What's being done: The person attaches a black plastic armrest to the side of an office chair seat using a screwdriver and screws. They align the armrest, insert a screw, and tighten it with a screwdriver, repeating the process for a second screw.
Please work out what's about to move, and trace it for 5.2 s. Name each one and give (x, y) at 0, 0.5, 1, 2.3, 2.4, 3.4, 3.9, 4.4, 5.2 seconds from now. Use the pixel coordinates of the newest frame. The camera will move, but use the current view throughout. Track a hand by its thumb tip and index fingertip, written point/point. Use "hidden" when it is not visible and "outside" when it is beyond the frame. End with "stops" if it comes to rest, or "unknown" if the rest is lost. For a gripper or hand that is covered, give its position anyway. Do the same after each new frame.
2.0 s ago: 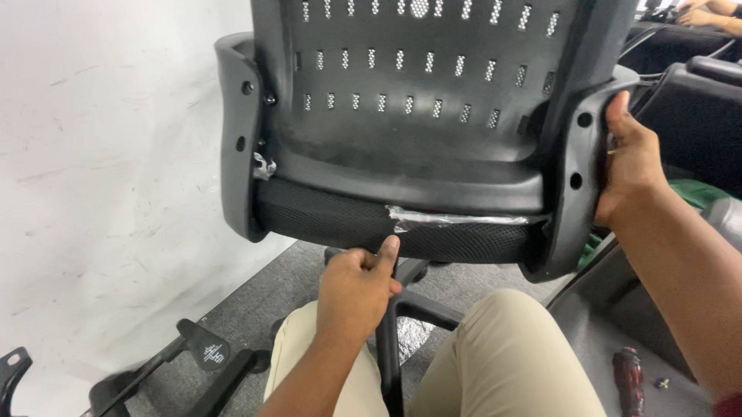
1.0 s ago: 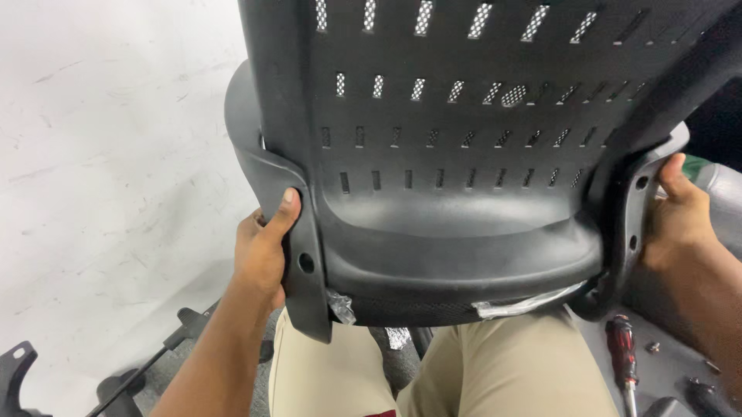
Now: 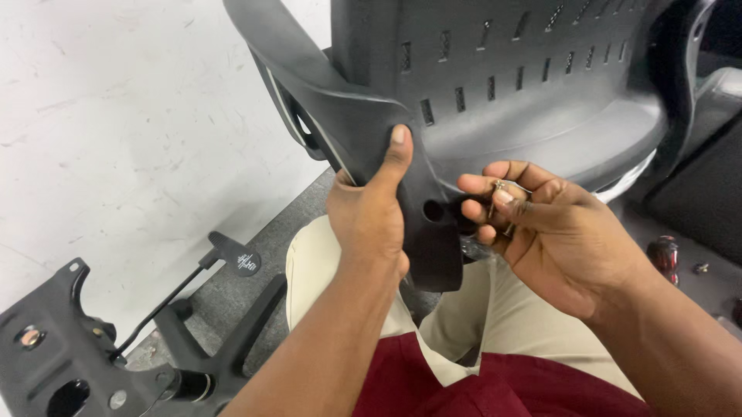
black office chair: (504, 104) (499, 117) (495, 112) (488, 92) (490, 91) (494, 94) (479, 99) (469, 100) (467, 98)
black plastic armrest: (354, 127) (356, 146) (357, 139) (351, 150) (353, 149) (370, 150) (371, 163) (367, 168) (367, 158)
brass screw: (495, 195) (491, 189) (423, 149) hidden hidden hidden hidden hidden hidden
left hand: (404, 138)/(393, 148) (391, 166)/(390, 164) (377, 170)/(387, 159) (284, 139)/(351, 149) (281, 135)/(350, 148) (364, 190)/(371, 154) (350, 159)/(361, 140) (347, 155)/(370, 146) (384, 167)/(383, 145)
right hand: (504, 182)/(488, 172) (503, 178)/(499, 174) (423, 163)/(436, 154) (390, 157)/(404, 140) (392, 156)/(407, 140) (413, 155)/(415, 149) (419, 164)/(419, 151) (416, 170)/(420, 156) (431, 175)/(431, 153)

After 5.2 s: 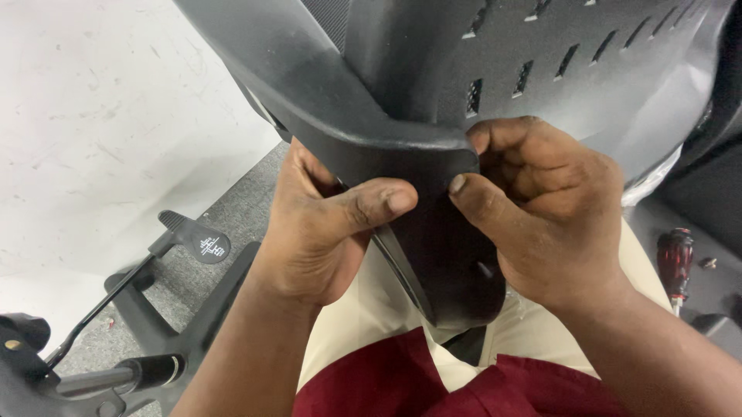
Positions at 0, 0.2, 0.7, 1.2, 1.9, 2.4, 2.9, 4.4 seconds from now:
black office chair: (545, 75) (546, 79) (550, 80) (563, 85) (589, 86) (583, 90) (546, 89) (570, 61)
black plastic armrest: (371, 156) (372, 157) (375, 146) (360, 132) (368, 118) (357, 110) (355, 102) (348, 102)
brass screw: hidden hidden hidden hidden (567, 240) (632, 258) hidden hidden
red and black screwdriver: (676, 264) (676, 264) (676, 264) (676, 264) (676, 264) (676, 264) (664, 260) outside
left hand: (405, 191)/(396, 138) (405, 187)/(395, 138) (391, 175)/(381, 116) (371, 156)/(364, 102) (367, 132)/(359, 92) (351, 119)/(348, 84) (340, 102)/(350, 84) (335, 96)/(339, 77)
right hand: (461, 183)/(462, 151) (460, 186)/(462, 153) (463, 192)/(470, 153) (458, 199)/(455, 155) (563, 261)/(575, 239) (596, 263)/(603, 250) (646, 332)/(654, 317) outside

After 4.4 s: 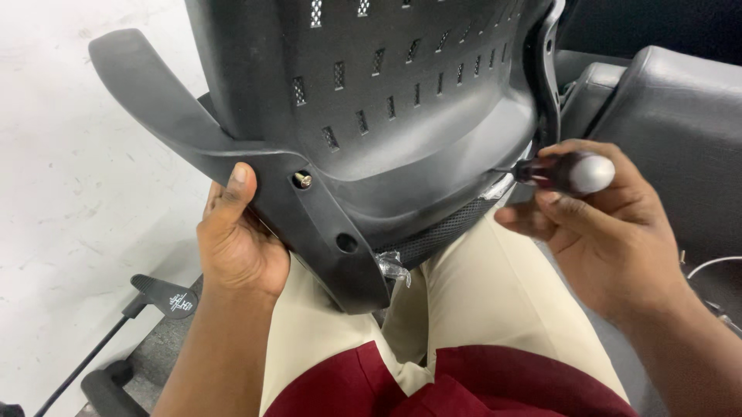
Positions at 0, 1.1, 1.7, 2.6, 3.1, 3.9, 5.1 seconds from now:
black office chair: (394, 116) (401, 121) (401, 131) (391, 97) (382, 105) stops
black plastic armrest: (255, 168) (258, 167) (285, 164) (288, 161) (290, 162) (292, 160) (285, 161)
brass screw: (303, 180) (303, 180) (303, 180) (303, 180) (303, 180) (344, 165) (346, 167)
red and black screwdriver: (556, 173) (459, 245) (461, 233) (479, 254) (495, 257) (495, 228) (510, 216)
left hand: (239, 165)/(250, 153) (245, 164)/(256, 146) (292, 172)/(279, 155) (311, 167)/(296, 152) (317, 170)/(296, 155) (317, 170)/(298, 155) (319, 180)/(312, 158)
right hand: (546, 193)/(536, 156) (448, 227)/(432, 239) (452, 212)/(441, 216) (491, 285)/(492, 248) (502, 286)/(503, 246) (495, 260)/(491, 227) (539, 239)/(529, 202)

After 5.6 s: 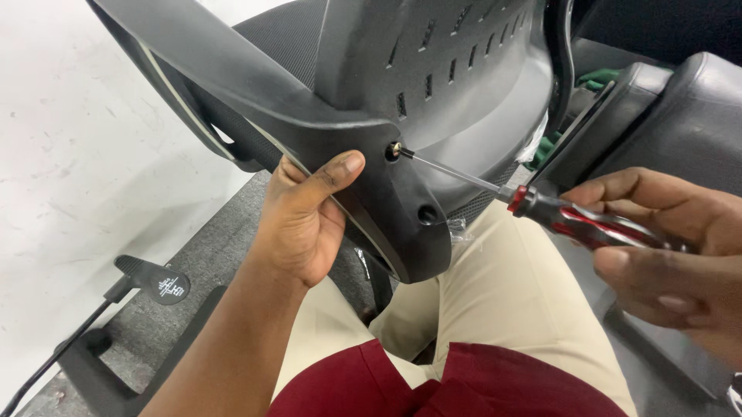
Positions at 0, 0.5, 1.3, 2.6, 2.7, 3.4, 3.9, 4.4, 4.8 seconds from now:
black office chair: (446, 81) (434, 80) (435, 85) (439, 78) (440, 79) (441, 88) stops
black plastic armrest: (319, 137) (311, 133) (319, 130) (306, 120) (306, 121) (311, 126) (315, 128) stops
red and black screwdriver: hidden (522, 233) (634, 259) (639, 285) stops
black flathead screwdriver: hidden hidden hidden (732, 224) (730, 187) (569, 243) (534, 236) (533, 215) (547, 191)
left hand: (357, 160)/(351, 140) (347, 156)/(345, 132) (344, 152)/(332, 123) (337, 142)/(328, 113) (338, 142)/(331, 113) (341, 145)/(327, 118) (351, 149)/(332, 117) stops
right hand: (579, 233)/(578, 218) (580, 217)/(543, 240) (616, 283)/(642, 275) (703, 224)/outside (715, 205)/outside (608, 294)/(566, 229) (548, 278)/(543, 224) (566, 234)/(547, 203) (589, 197)/(561, 177)

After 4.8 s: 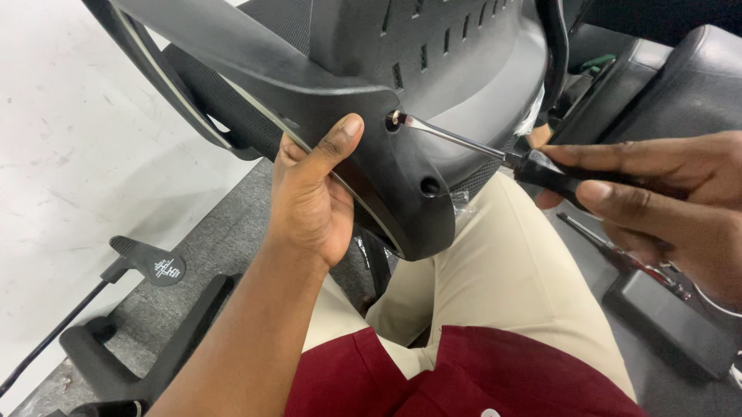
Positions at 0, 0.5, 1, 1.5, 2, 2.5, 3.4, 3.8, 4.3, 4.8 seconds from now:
black flathead screwdriver: (551, 176) (549, 170) (557, 161) (555, 161) (553, 174) (539, 173) (553, 177) (559, 172) (553, 176) (553, 174)
right hand: (593, 179)/(565, 161) (583, 170)/(568, 160) (602, 168)/(576, 148) (597, 164)/(562, 143) (597, 146)/(546, 167) (586, 170)/(539, 161) (593, 153)/(558, 197) (593, 146)/(558, 198) stops

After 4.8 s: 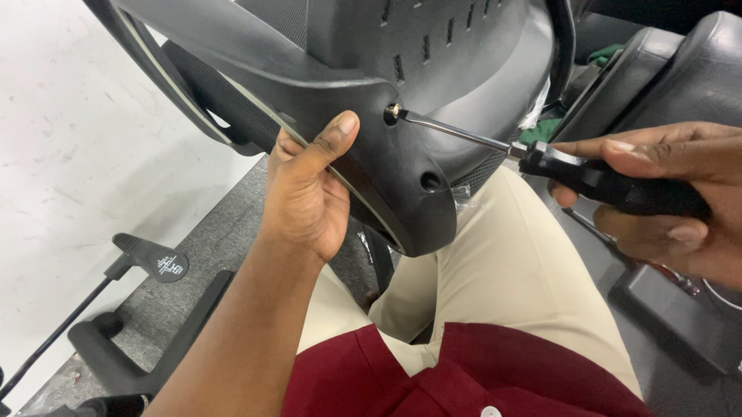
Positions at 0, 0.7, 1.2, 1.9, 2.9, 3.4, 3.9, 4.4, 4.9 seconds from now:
black flathead screwdriver: (561, 167) (556, 174) (553, 182) (550, 185) (560, 188) (556, 186) (552, 186) (552, 187) (555, 193)
left hand: (348, 122)/(338, 95) (346, 125)/(329, 109) (346, 125)/(336, 104) (346, 122)/(332, 97) (374, 143)/(345, 100) (368, 140)/(342, 101) (366, 139)/(340, 102) (365, 139)/(337, 101) (371, 142)/(349, 101)
right hand: (599, 141)/(561, 194) (565, 196)/(551, 149) (584, 183)/(551, 174) (585, 211)/(592, 184) (578, 209)/(583, 177) (588, 207)/(584, 178) (590, 205)/(581, 181) (590, 206)/(572, 183) (613, 176)/(556, 213)

